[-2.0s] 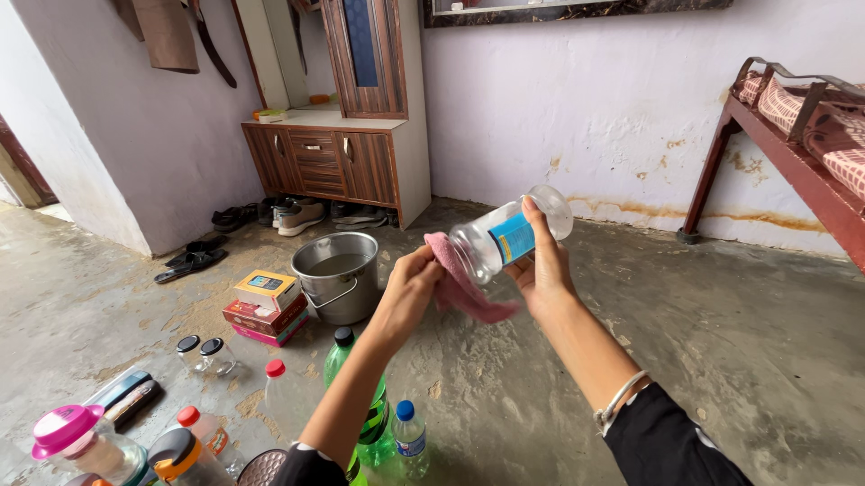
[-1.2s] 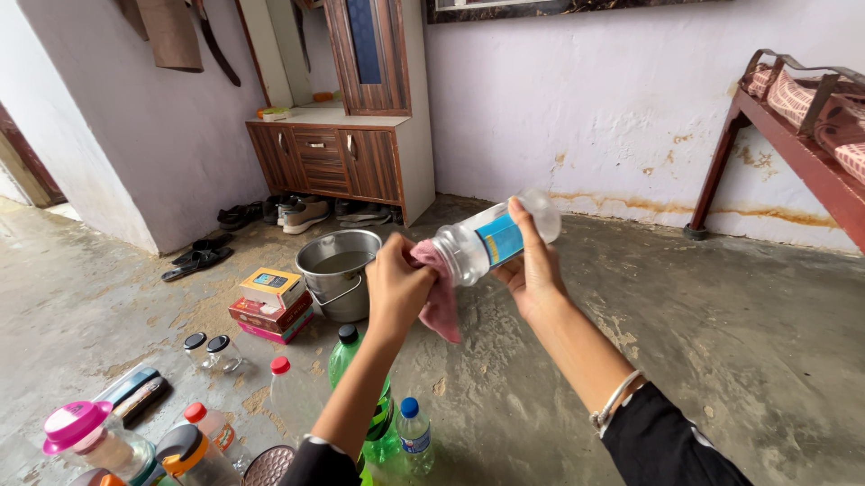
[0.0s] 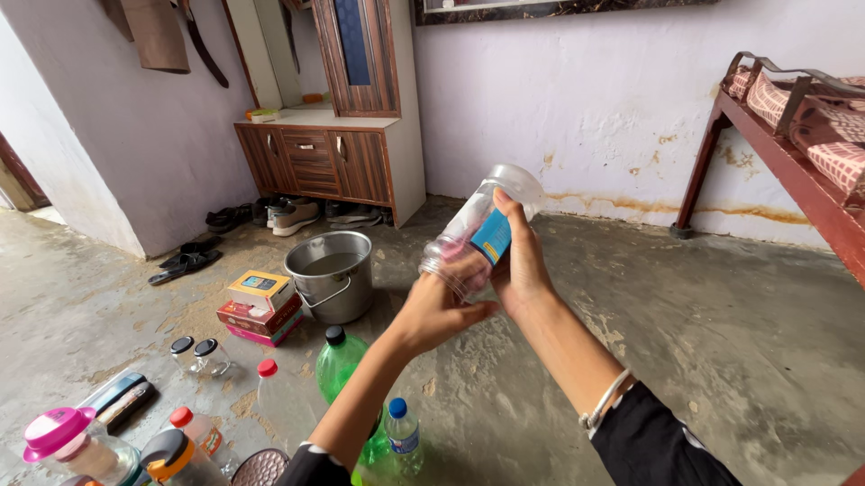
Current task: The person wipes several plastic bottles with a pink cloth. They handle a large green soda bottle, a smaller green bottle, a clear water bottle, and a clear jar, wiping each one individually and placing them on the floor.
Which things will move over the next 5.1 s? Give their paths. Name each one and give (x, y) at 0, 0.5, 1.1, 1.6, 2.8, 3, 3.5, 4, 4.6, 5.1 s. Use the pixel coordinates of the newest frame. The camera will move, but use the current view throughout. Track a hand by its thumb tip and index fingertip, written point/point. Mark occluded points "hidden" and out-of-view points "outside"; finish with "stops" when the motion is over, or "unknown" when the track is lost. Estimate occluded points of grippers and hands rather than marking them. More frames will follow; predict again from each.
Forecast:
clear plastic jar with blue label: (482, 231) (502, 253) (507, 245) (474, 250) (471, 266) (481, 282) (488, 261) (476, 244) (503, 253) (482, 241)
pink cloth: (464, 265) (481, 268) (483, 264) (464, 254) (498, 244) (507, 265) (496, 264) (463, 254) (448, 254) (430, 245)
left hand: (489, 311)/(490, 273) (456, 306)/(477, 283) (464, 290)/(472, 266) (465, 309)/(471, 275) (464, 326)/(477, 294) (433, 313)/(460, 303) (470, 311)/(480, 270) (440, 280)/(441, 261) (441, 258)/(444, 235) (420, 239)/(422, 233)
right hand: (501, 195)/(479, 205) (520, 213)/(507, 238) (530, 207)/(512, 231) (486, 216)/(474, 226) (521, 239)/(491, 226) (510, 224)/(491, 248) (528, 211)/(517, 214) (517, 204)/(519, 207) (549, 218)/(546, 233) (529, 221)/(518, 230)

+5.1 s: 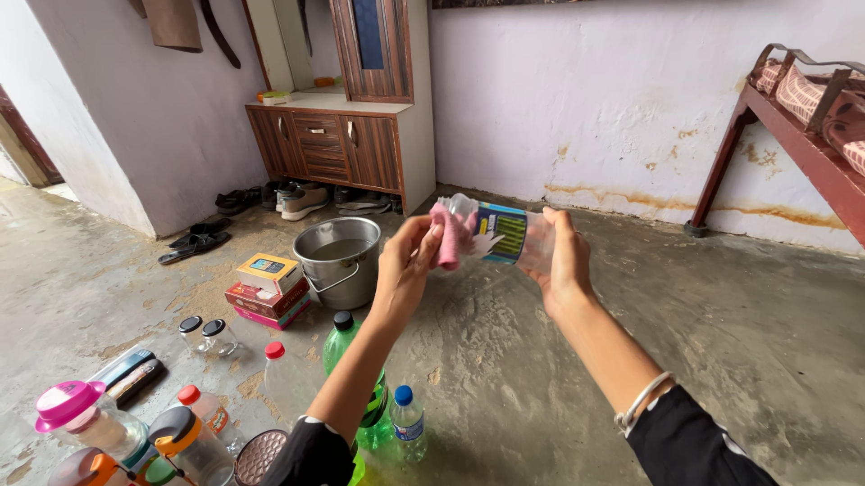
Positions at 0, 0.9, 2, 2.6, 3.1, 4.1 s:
clear plastic jar with blue label: (500, 234) (492, 228) (476, 216) (472, 248) (452, 266) (513, 273)
pink cloth: (449, 235) (447, 235) (429, 226) (411, 261) (399, 269) (381, 274)
left hand: (439, 228)/(441, 223) (435, 224)/(433, 241) (410, 210)/(430, 216) (403, 238)/(421, 253) (375, 241)/(400, 266) (358, 250)/(370, 251)
right hand: (551, 214)/(538, 223) (548, 194)/(510, 219) (524, 196)/(505, 206) (488, 284)/(486, 213) (469, 262)/(476, 243) (553, 261)/(531, 296)

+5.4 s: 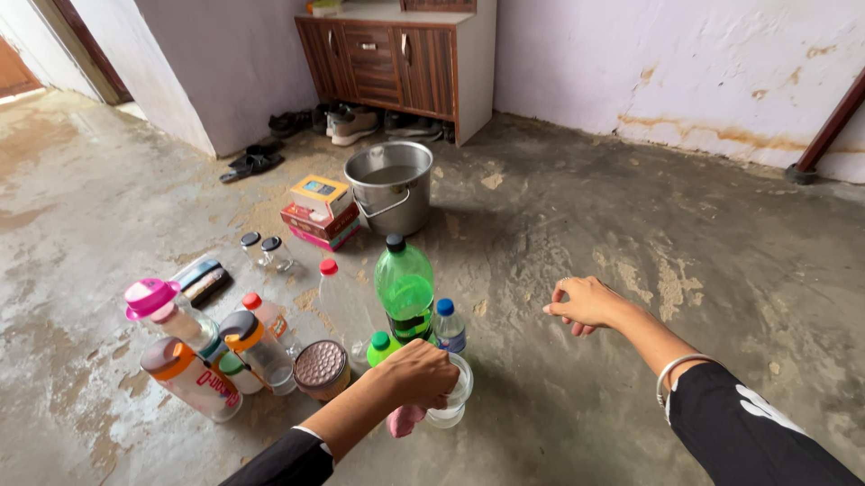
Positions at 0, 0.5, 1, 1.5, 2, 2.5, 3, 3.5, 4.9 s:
clear plastic jar with blue label: (449, 393) (430, 393) (431, 383) (432, 385) (431, 383) (432, 382) (430, 378) (419, 380) (419, 380)
pink cloth: (404, 418) (389, 428) (393, 421) (396, 421) (394, 424) (394, 421) (393, 411) (441, 306) (357, 329)
left hand: (436, 397)/(425, 387) (415, 399)/(410, 395) (416, 391)/(407, 395) (418, 388)/(412, 393) (416, 393)/(413, 394) (418, 398)/(410, 390) (423, 391)/(407, 379) (424, 245)/(430, 257) (229, 403)/(207, 388)
right hand: (548, 308)/(559, 307) (525, 321)/(534, 316) (519, 326)/(527, 320) (518, 325)/(526, 321) (518, 323)/(526, 321) (514, 323)/(522, 319) (503, 318)/(511, 316) (470, 256)/(456, 281) (354, 323)/(342, 315)

